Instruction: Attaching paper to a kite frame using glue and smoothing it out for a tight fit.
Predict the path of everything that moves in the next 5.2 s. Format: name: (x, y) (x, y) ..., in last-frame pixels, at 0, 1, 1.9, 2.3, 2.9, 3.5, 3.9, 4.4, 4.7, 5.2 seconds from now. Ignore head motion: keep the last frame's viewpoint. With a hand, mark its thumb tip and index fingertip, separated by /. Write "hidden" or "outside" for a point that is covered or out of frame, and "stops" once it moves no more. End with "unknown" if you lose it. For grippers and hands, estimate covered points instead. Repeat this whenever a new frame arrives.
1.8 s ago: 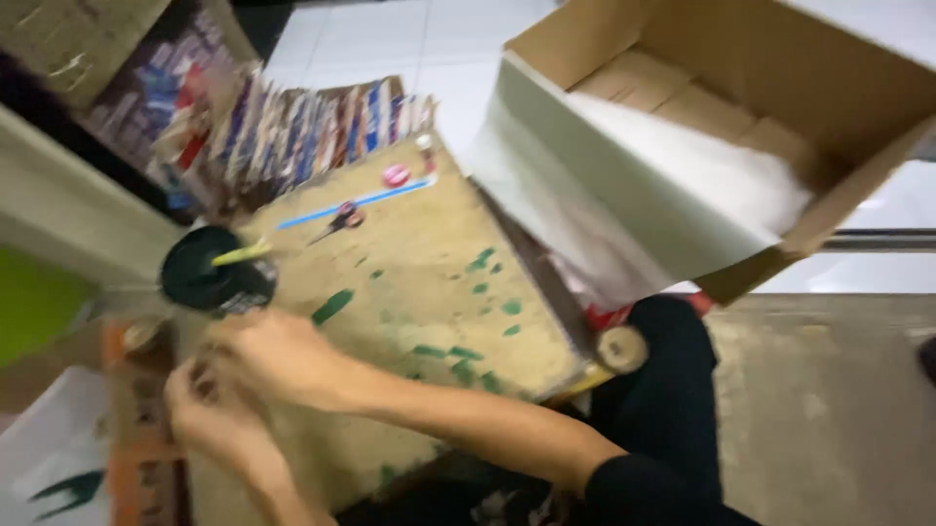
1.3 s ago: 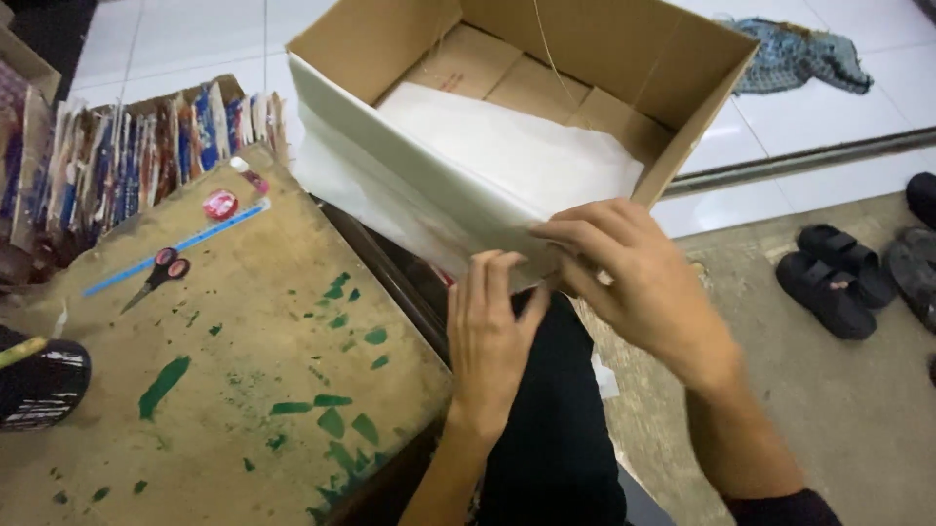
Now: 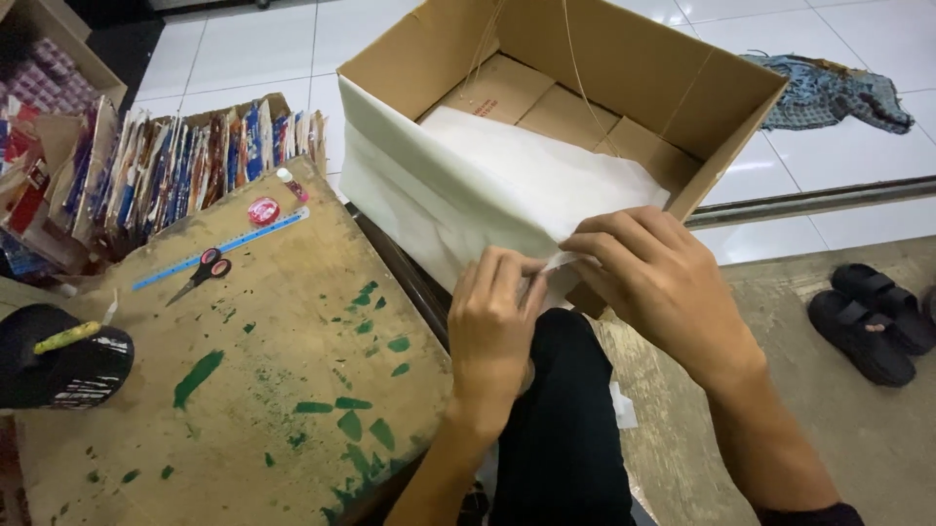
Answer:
white kite paper sheet: (461, 205) (472, 184) (285, 220) (299, 306) (324, 380) (318, 384) (302, 387) (294, 383) (289, 373) (289, 376)
left hand: (548, 276)/(534, 270) (532, 230)/(527, 230) outside (50, 473)/(59, 466) (94, 478)/(102, 475) (122, 417)/(78, 417) (413, 337)/(417, 332) (419, 318)/(418, 316) (419, 312)/(417, 314) (443, 359)/(439, 346)
right hand: (570, 262)/(571, 246) (560, 253)/(587, 222) (319, 439)/(287, 319) (288, 351)/(272, 310) (389, 303)/(407, 280) (409, 347)/(414, 325) (426, 348)/(431, 337) (424, 342)/(438, 331) (425, 359)/(438, 342) (452, 391)/(465, 379)

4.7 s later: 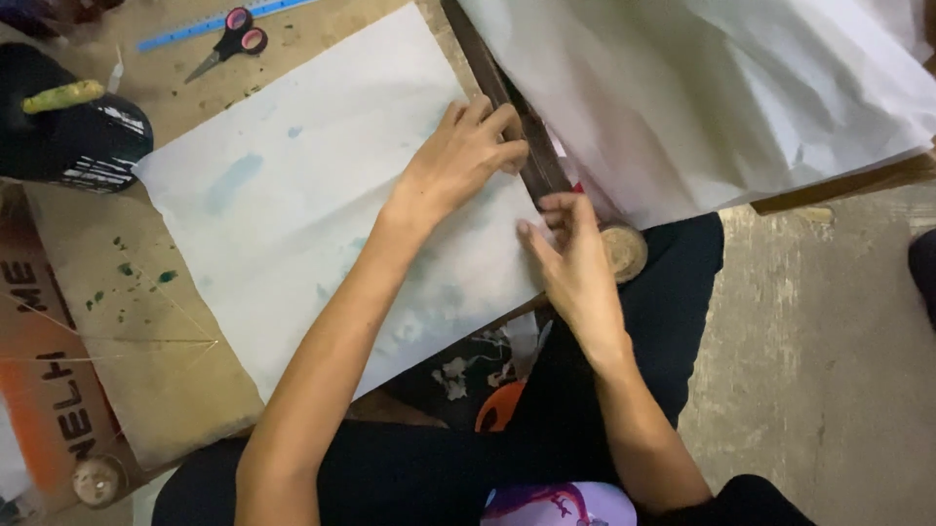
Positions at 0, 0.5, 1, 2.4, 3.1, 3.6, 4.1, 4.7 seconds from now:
white kite paper sheet: (339, 205) (345, 210) (341, 224) (368, 207) (358, 203) (343, 203) stops
left hand: (512, 161)/(509, 163) (539, 229)/(537, 212) (408, 79)/(411, 77) (403, 9)/outside outside (470, 157)/(466, 127) (545, 292)/(527, 221) (524, 285)/(514, 229)
right hand: (524, 225)/(541, 207) (548, 271)/(565, 259) (506, 136)/(500, 140) outside outside (527, 139)/(534, 133) (551, 263)/(552, 251) (531, 270)/(525, 235)

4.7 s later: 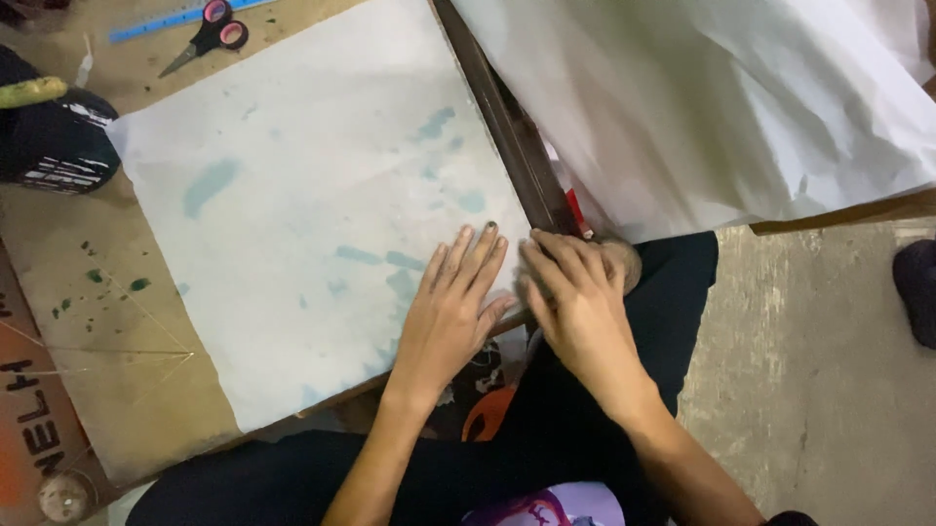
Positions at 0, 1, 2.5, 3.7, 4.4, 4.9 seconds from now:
left hand: (518, 297)/(509, 239) (514, 299)/(506, 241) (331, 93)/(359, 118) (454, 129)/(440, 75) (437, 71)/(422, 19) (388, 153)/(362, 105)
right hand: (526, 282)/(521, 245) (521, 288)/(519, 252) (480, 212)/(462, 180) (470, 247)/(474, 192) (476, 248)/(475, 191) (471, 294)/(475, 235)

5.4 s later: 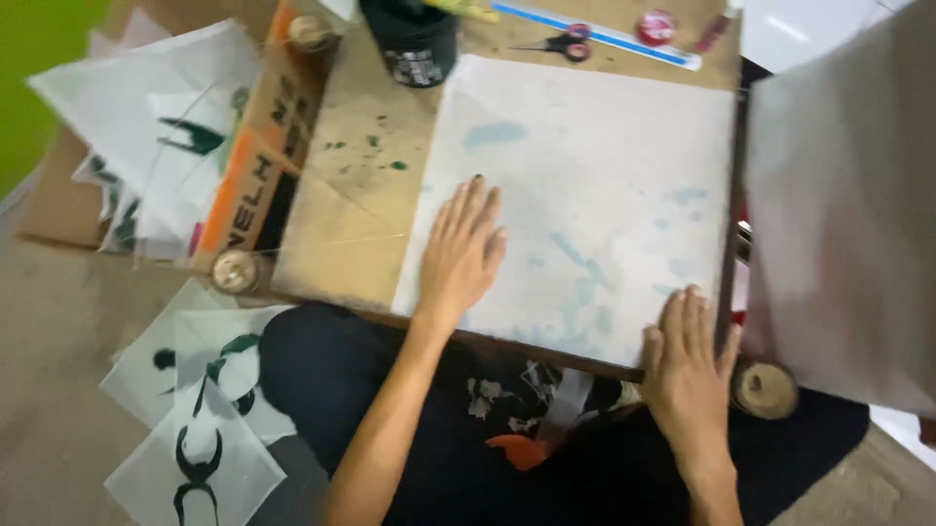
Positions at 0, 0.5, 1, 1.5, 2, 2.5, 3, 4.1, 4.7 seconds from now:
thin bamboo kite frame: (241, 183) (267, 147) (266, 122) (248, 49) (592, 136) (589, 188) (594, 185) (564, 203) (562, 208)
left hand: (506, 233)/(495, 187) (275, 174)/(277, 166) (209, 122)/(227, 122) (131, 44)/(133, 19) (652, 285)/(640, 252) (642, 439)/(656, 424) (680, 149)/(664, 150) (653, 184)/(645, 191) (652, 184)/(645, 190)
right hand: (649, 335)/(675, 293) (349, 185)/(351, 177) (235, 130)/(263, 122) (174, 44)/(191, 53) (661, 112)/(647, 125) (669, 158)/(652, 162) (624, 184)/(607, 189) (747, 114)/(747, 125) (735, 121)/(741, 132)

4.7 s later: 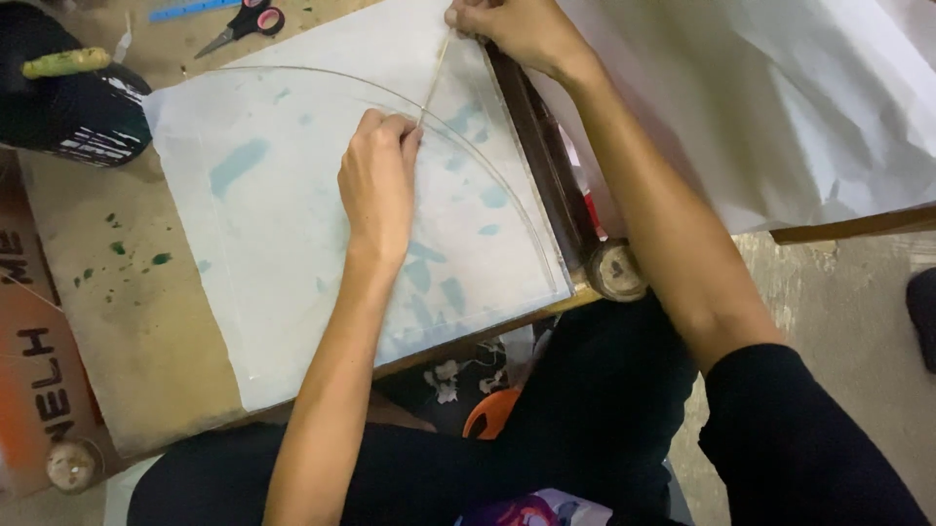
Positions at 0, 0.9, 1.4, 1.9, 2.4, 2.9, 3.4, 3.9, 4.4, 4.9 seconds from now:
left hand: (414, 130)/(414, 140) (412, 139)/(411, 134) (410, 140)/(419, 125) (409, 141)/(417, 128) (406, 146)/(417, 134) (402, 145)/(419, 128) (403, 142)/(420, 128) (403, 147)/(422, 128) (405, 146)/(421, 126) (422, 116)/(427, 119)
right hand: (451, 14)/(465, 23) (453, 24)/(476, 27) (452, 22)/(469, 29) (449, 24)/(452, 30) (451, 27)/(453, 31) (456, 22)/(461, 28) (461, 25)/(473, 31) (465, 26)/(493, 30) (462, 26)/(474, 32) (469, 40)/(473, 33)

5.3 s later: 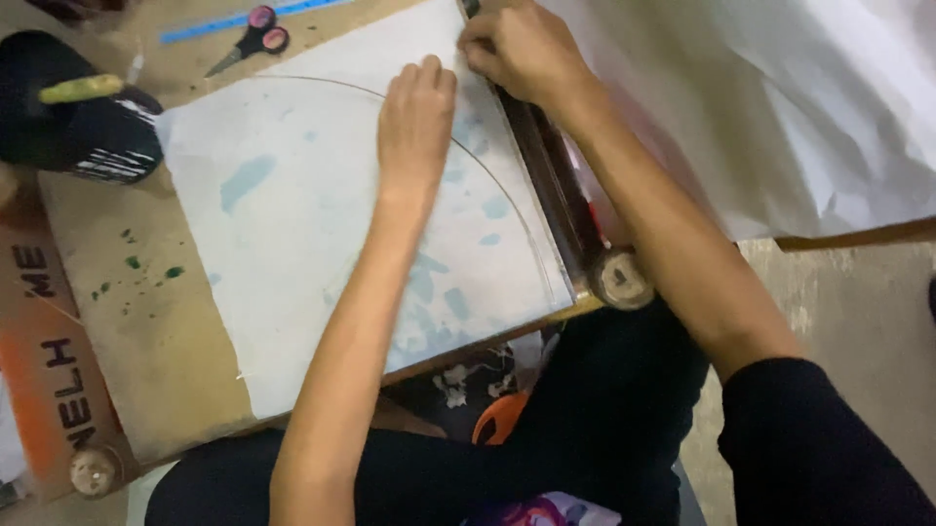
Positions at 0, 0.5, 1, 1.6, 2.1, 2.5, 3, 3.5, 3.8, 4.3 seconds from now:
left hand: (434, 98)/(444, 95) (454, 97)/(445, 97) (452, 110)/(452, 82) (443, 111)/(446, 86) (518, 201)/(500, 156) (516, 206)/(498, 164) (538, 251)/(507, 190) (541, 263)/(510, 188) stops
right hand: (481, 50)/(474, 57) (490, 55)/(460, 59) (499, 76)/(460, 70) (520, 210)/(519, 152) (518, 233)/(534, 180) (526, 261)/(548, 221) (536, 297)/(560, 245) (569, 301)/(555, 283) (578, 306)/(554, 281) (570, 279)/(544, 254)

